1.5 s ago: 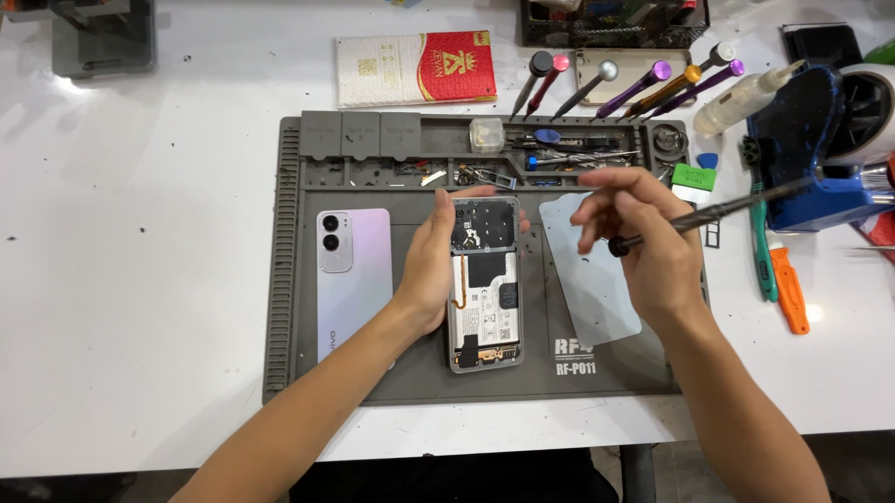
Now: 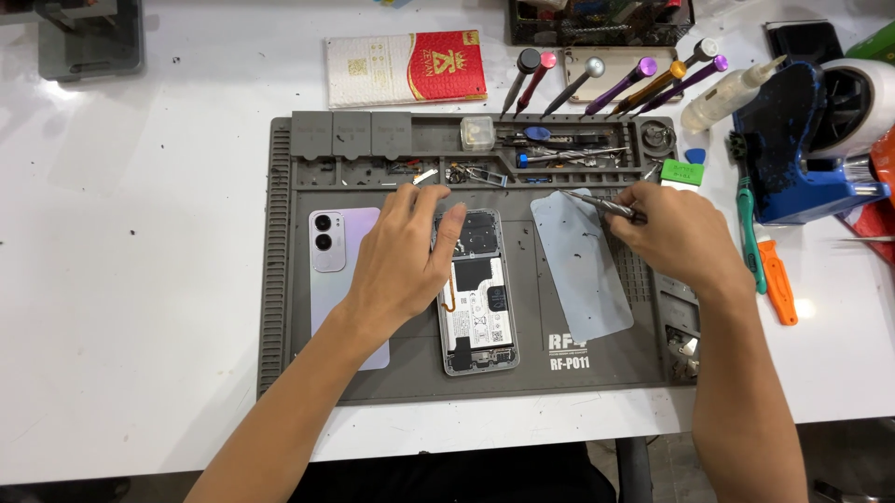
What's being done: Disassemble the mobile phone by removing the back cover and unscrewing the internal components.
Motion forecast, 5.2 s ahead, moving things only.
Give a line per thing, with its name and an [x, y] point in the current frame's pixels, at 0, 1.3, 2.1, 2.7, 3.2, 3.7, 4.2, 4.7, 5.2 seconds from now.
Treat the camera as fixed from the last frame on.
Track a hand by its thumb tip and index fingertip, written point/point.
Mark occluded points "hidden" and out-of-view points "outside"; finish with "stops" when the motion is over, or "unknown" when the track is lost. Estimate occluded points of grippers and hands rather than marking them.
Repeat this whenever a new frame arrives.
dark precision screwdriver: [608, 205] [570, 223] [584, 179] [614, 154] [676, 155] outside outside hidden hidden
translucent plastic sheet: [582, 265] [582, 265] [583, 267] [589, 268] [658, 240] outside outside hidden hidden
left hand: [456, 213]/[446, 198] [474, 223]/[452, 204] [478, 226]/[455, 207] [479, 225]/[459, 208] [478, 230]/[459, 211] [480, 236]/[461, 212] [487, 243]/[461, 211] [487, 249]/[458, 210] [477, 239]/[454, 198]
right hand: [614, 219]/[623, 211] [572, 246]/[567, 235] [558, 236]/[600, 213] [562, 239]/[606, 192] [642, 183]/[671, 142] outside outside outside/[608, 12] outside

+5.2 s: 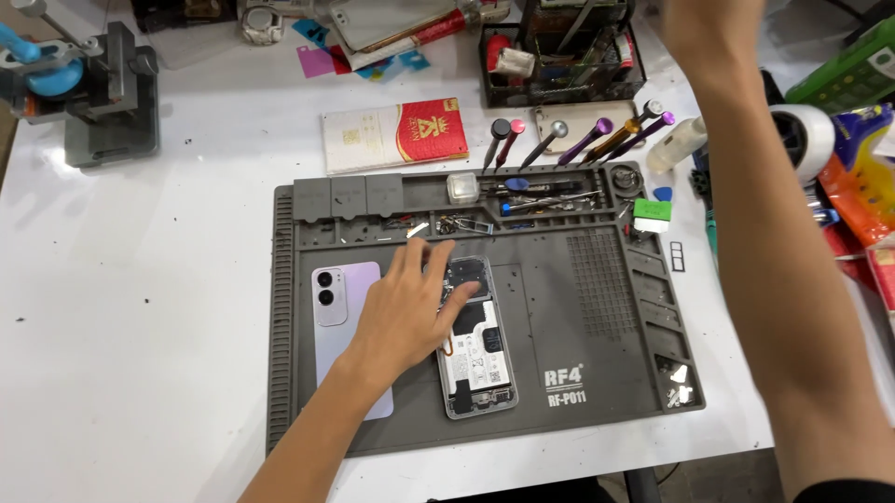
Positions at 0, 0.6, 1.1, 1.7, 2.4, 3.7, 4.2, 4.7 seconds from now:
opened phone body with exposed battery: [473, 337] [473, 337] [473, 337] [473, 337] [473, 337] [492, 341] [495, 332] [500, 330]
dark precision screwdriver: hidden [616, 233] [586, 210] [580, 204] [507, 220] [471, 259] [452, 266] [459, 265]
left hand: [471, 286]/[448, 249] [424, 294]/[452, 249] [446, 355]/[456, 258] [437, 331]/[446, 251] [439, 351]/[450, 235] [454, 368]/[453, 235] [457, 357]/[447, 234] [462, 358]/[456, 235]
right hand: outside/[684, 40] [616, 237]/[612, 232] [589, 208]/[591, 171] [572, 225]/[584, 161] [495, 241]/[515, 183] [466, 270]/[482, 228] [445, 274]/[456, 249] [463, 266]/[462, 235]

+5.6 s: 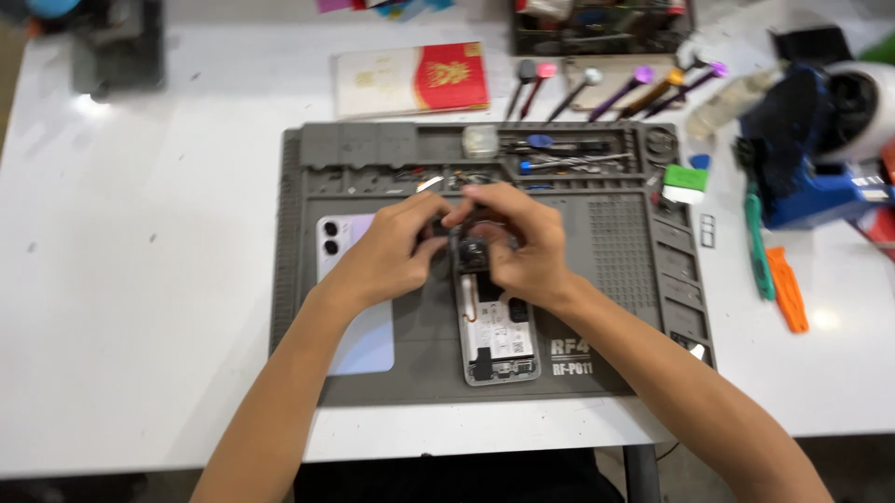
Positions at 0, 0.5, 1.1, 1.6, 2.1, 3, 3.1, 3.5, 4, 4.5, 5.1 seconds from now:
opened phone body with exposed battery: [495, 302] [521, 295] [520, 297] [521, 297] [532, 300] [530, 297] [525, 297] [519, 297] stops
dark precision screwdriver: [512, 201] [520, 200] [521, 194] [549, 191] [625, 179] [561, 216] [552, 217] [527, 223] [510, 240] stops
left hand: [445, 242]/[460, 222] [479, 228]/[492, 220] [477, 229]/[491, 223] [488, 239]/[491, 229] [540, 248]/[540, 244] [492, 267]/[505, 249] [491, 279]/[505, 252] [478, 276]/[499, 241] [474, 273]/[502, 236] [474, 272]/[487, 244] [476, 279]/[481, 248]
right hand: [465, 221]/[466, 187] [499, 211]/[531, 164] [507, 203]/[541, 151] [532, 200]/[592, 137] [595, 186]/[683, 121] [534, 228]/[586, 166] [526, 231]/[578, 169] [509, 235]/[545, 183] [503, 248]/[510, 217] [496, 241]/[499, 221] [505, 247]/[514, 225]

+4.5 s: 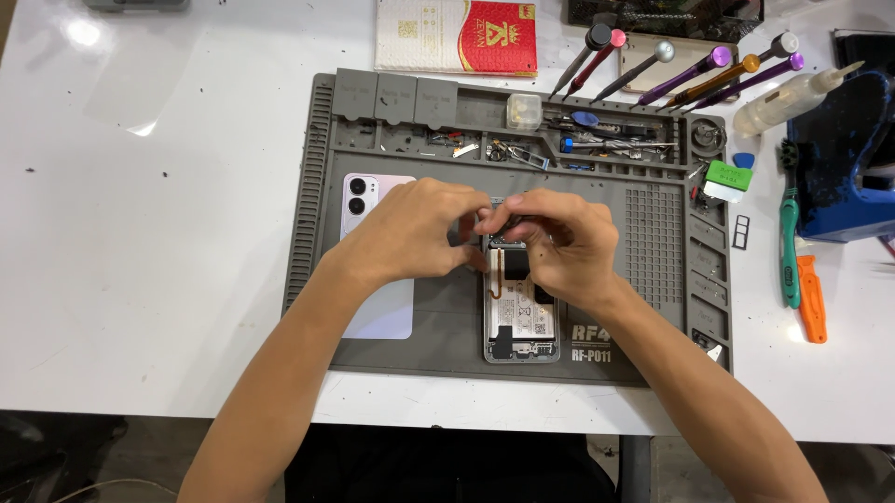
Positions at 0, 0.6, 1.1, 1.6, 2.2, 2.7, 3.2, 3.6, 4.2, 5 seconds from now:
opened phone body with exposed battery: [522, 282] [521, 281] [522, 281] [523, 282] [522, 282] [522, 283] [529, 282] [532, 284] [546, 285] [515, 263]
dark precision screwdriver: [515, 224] [517, 222] [530, 220] [523, 217] [518, 218] [519, 214] [579, 195] [613, 186] [704, 159] [760, 154]
left hand: [475, 256]/[488, 226] [477, 263]/[482, 230] [480, 264]/[483, 229] [472, 263]/[474, 223] [469, 262]/[472, 226] [472, 258]/[482, 227] [510, 238]/[511, 231] [535, 228]/[541, 226] [561, 227]/[550, 201] [553, 267]/[490, 171]
right hand: [500, 225]/[503, 204] [509, 231]/[520, 208] [513, 240]/[527, 197] [517, 222]/[526, 194] [511, 226]/[526, 196] [505, 223]/[528, 175] [561, 204]/[630, 139] [589, 193]/[662, 130] [660, 165]/[768, 118] [717, 152]/[833, 115]

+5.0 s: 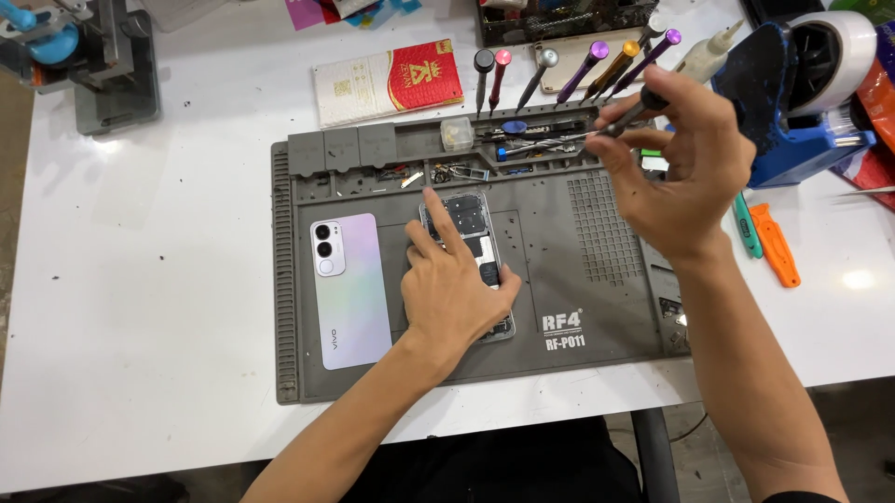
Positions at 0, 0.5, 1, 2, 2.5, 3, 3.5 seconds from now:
dark precision screwdriver: [615, 127] [538, 294] [527, 316] [511, 325] [522, 323] [526, 312] [524, 322]
left hand: [506, 263]/[424, 190] [461, 241]/[420, 178] [469, 262]/[427, 182] [480, 298]/[434, 174] [478, 297]/[433, 174] [478, 296]/[435, 179] [481, 296]/[440, 181]
right hand: [588, 133]/[651, 84] [528, 303]/[558, 262] [520, 334]/[527, 312] [489, 356]/[509, 330] [521, 330]/[534, 324] [541, 312]/[537, 313] [522, 348]/[540, 334]

